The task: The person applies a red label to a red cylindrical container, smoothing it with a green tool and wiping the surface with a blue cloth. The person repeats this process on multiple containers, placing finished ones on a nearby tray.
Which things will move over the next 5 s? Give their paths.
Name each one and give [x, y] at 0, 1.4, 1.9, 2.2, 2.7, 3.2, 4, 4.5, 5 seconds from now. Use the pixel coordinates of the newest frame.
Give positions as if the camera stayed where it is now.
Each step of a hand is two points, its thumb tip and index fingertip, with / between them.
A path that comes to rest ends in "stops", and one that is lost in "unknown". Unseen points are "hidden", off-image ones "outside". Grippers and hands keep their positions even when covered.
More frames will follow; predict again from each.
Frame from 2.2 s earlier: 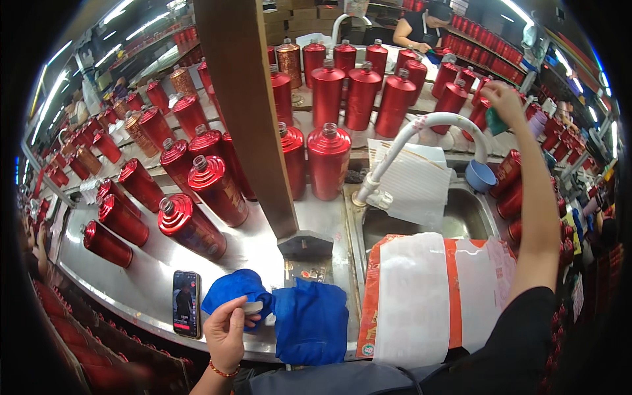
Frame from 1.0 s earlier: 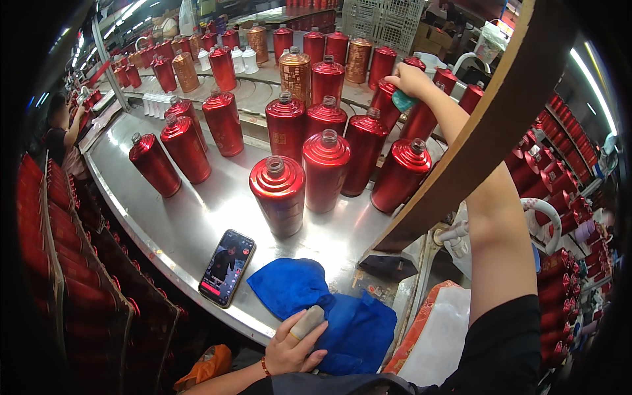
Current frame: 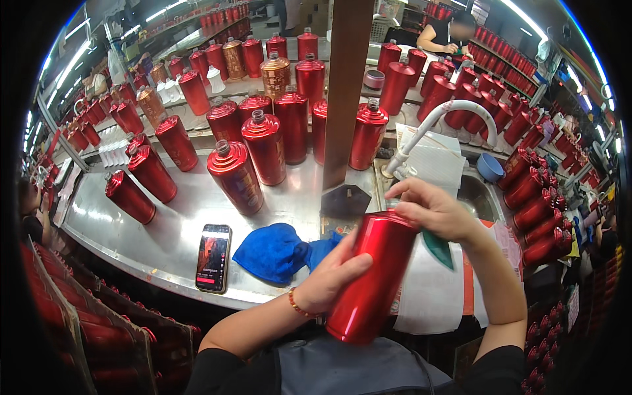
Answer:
red bottle: [372, 276] [345, 252] stops
green squeegee: [438, 249] [421, 289] [451, 369] [439, 361] [440, 355] [447, 355] [441, 351] [438, 340] [443, 338]
label with gold characters: hidden hidden hidden hidden hidden hidden hidden [447, 315] [431, 308]
white paper sheet: [432, 286] [432, 286] [432, 286] [428, 272] [434, 269] [434, 267] [432, 269] [434, 264] [432, 257]
left hand: [371, 257]/[376, 227] [333, 298]/[336, 245] [379, 337]/[408, 310] [402, 339]/[426, 321] [427, 342]/[436, 322] [428, 339]/[434, 319] [432, 336]/[434, 315] [434, 312]/[433, 308] [439, 296]/[436, 292]
right hand: [398, 207]/[388, 201] [406, 245]/[396, 238] [451, 339]/[451, 331] [451, 332]/[458, 321] [452, 325]/[453, 316] [456, 320]/[452, 315] [453, 320]/[453, 313] [455, 310]/[461, 310] [444, 307]/[451, 318]

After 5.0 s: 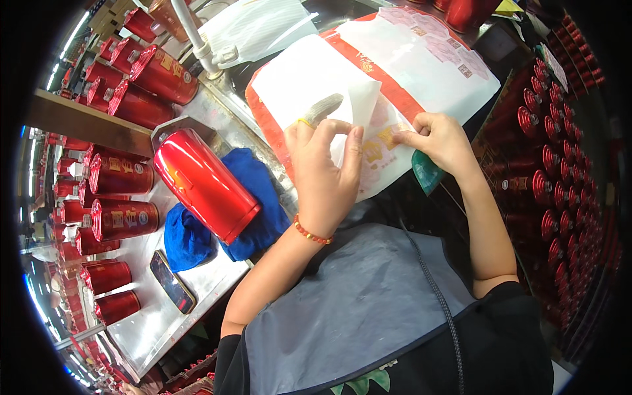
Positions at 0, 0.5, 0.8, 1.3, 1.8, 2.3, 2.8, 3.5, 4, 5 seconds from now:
red bottle: [204, 185] [204, 185] [204, 185] [204, 185] [204, 185] [204, 185] [228, 171] [226, 177] [226, 179] [235, 178]
green squeegee: [427, 171] [424, 181] [428, 193] [423, 9] [368, 16] [339, 4] [213, 232] [225, 148] [225, 153] [278, 147]
label with gold characters: [378, 150] [386, 145] [375, 154] [363, 28] [343, 24] [267, 27] [192, 225] [215, 182] [213, 178] [230, 170]
white paper sheet: [316, 99] [313, 100] [313, 99] [320, 108] [286, 123] stops
left hand: [359, 134]/[351, 132] [353, 129]/[343, 130] [349, 123]/[341, 127] [400, 185]/[390, 171] [264, 311]/[250, 277] [221, 234]/[195, 207] [276, 218]/[191, 194] [250, 198]/[183, 183] [248, 200]/[184, 185] [224, 213]/[205, 192]
right hand: [397, 137]/[419, 142] [415, 130]/[416, 121] [416, 142]/[408, 130] outside [349, 14]/[348, 13] outside [200, 215]/[197, 191] [196, 141]/[186, 145] [188, 144]/[183, 146] [217, 131]/[214, 117]

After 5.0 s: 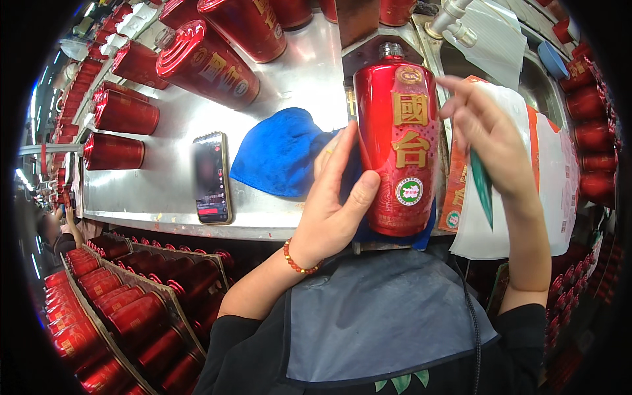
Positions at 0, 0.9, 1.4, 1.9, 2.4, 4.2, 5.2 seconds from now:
red bottle: [397, 148] [392, 148] [391, 147] [394, 145] [392, 145] [387, 143] [412, 140]
green squeegee: [481, 186] [457, 228] [463, 227] [459, 227] [460, 226] [466, 170] [416, 249]
label with gold characters: [410, 143] [401, 142] [400, 140] [406, 139] [404, 138] [397, 133] [433, 136]
left hand: [373, 178]/[351, 127] [401, 67]/[374, 57] [376, 136]/[352, 95] [397, 185]/[351, 119] [397, 184]/[353, 116] [392, 174]/[366, 109] [415, 208]/[362, 110]
right hand: [451, 112]/[436, 82] [416, 178]/[420, 111] [431, 173]/[418, 131] [427, 177]/[418, 130] [425, 176]/[416, 128] [455, 169]/[458, 153] [447, 238]/[427, 225]

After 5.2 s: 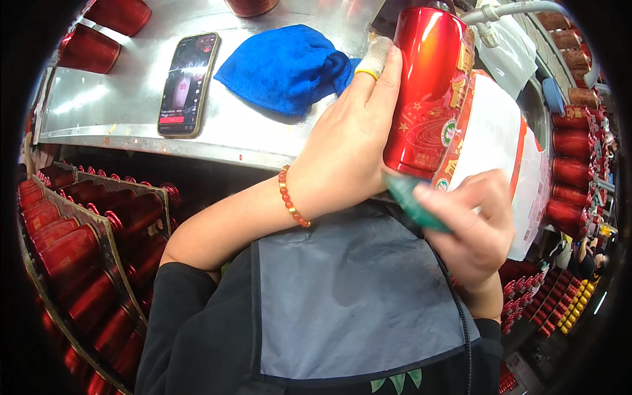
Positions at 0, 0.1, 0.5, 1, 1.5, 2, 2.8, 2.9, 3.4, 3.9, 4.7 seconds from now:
red bottle: [429, 94] [431, 93] [432, 94] [420, 108] [411, 112] [409, 112] [409, 113] [406, 114] [390, 108] [383, 102] [396, 102]
green squeegee: [415, 201] [470, 189] [409, 203] [513, 64] [496, 42] [482, 25] [488, 11] [478, 38] [463, 100] [464, 99] [471, 110]
label with gold characters: [455, 94] [459, 94] [457, 106] [445, 104] [425, 112] [423, 111] [421, 112] [418, 114] [398, 108] [387, 101] [400, 98]
left hand: [412, 162]/[398, 43] [411, 164]/[400, 47] [409, 155]/[414, 55] [392, 173]/[387, 62] [387, 178]/[382, 67] [388, 179]/[381, 66] [387, 178]/[383, 67] [386, 178]/[382, 67] [378, 177]/[379, 72] [372, 178]/[376, 76] [378, 177]/[376, 63]
right hand: [444, 199]/[439, 173] [450, 200]/[446, 168] [442, 198]/[428, 160] [495, 74]/[498, 55] [493, 46]/[491, 28] [481, 36]/[474, 15] [479, 30]/[473, 10] [482, 39]/[475, 19] [477, 87]/[475, 79] [479, 92]/[476, 79] [475, 109]/[479, 97]

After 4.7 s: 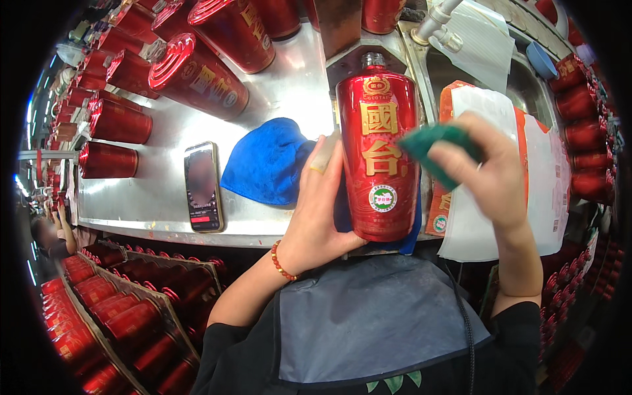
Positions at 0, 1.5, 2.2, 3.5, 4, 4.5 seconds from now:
red bottle: [379, 155] [376, 158] [397, 154] [387, 156] stops
green squeegee: [438, 150] [431, 166] [425, 171] [443, 41] [527, 117] [545, 137]
bunched blue cloth: [267, 163] [267, 163] [267, 163] [275, 155] [364, 118] [374, 190]
label with gold characters: [380, 151] [376, 158] [413, 148] [394, 152] stops
left hand: [377, 231]/[341, 137] [388, 239]/[334, 132] [400, 224]/[353, 128] [308, 188]/[300, 132] [423, 143]/[440, 113] [416, 247]/[430, 228]
right hand: [441, 148]/[444, 131] [450, 165]/[446, 142] [443, 190]/[421, 165] [442, 43]/[434, 22] [524, 120]/[527, 96] [544, 144]/[546, 115]

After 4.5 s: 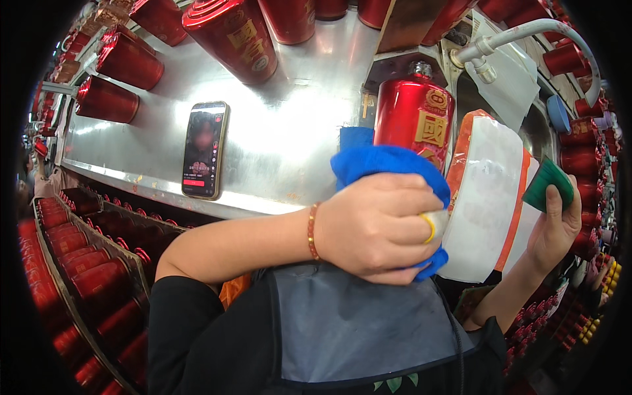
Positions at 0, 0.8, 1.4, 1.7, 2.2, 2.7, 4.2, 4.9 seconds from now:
red bottle: [410, 148] [414, 161] [414, 163] [412, 162] [411, 161] [415, 160] [417, 157] [406, 161]
green squeegee: [548, 186] [442, 187] [486, 122] [464, 138] [428, 191] [423, 235] [440, 228] [467, 161]
bunched blue cloth: [391, 193] [284, 166] stops
label with gold characters: [427, 150] [431, 161] [432, 164] [425, 165] [422, 155] [442, 162] [442, 159] [427, 164]
left hand: [417, 256]/[435, 240] [406, 252]/[385, 122] [405, 241]/[389, 121] [401, 245]/[380, 121] [396, 236]/[378, 120] [401, 219]/[400, 133] [402, 219]/[398, 134] [387, 229]/[378, 133]
right hand: [546, 191]/[555, 167] [455, 211]/[445, 179] [473, 123]/[472, 98] [470, 138]/[470, 114] [444, 208]/[430, 185] [422, 246]/[415, 227] [437, 243]/[444, 222] [466, 169]/[471, 146]

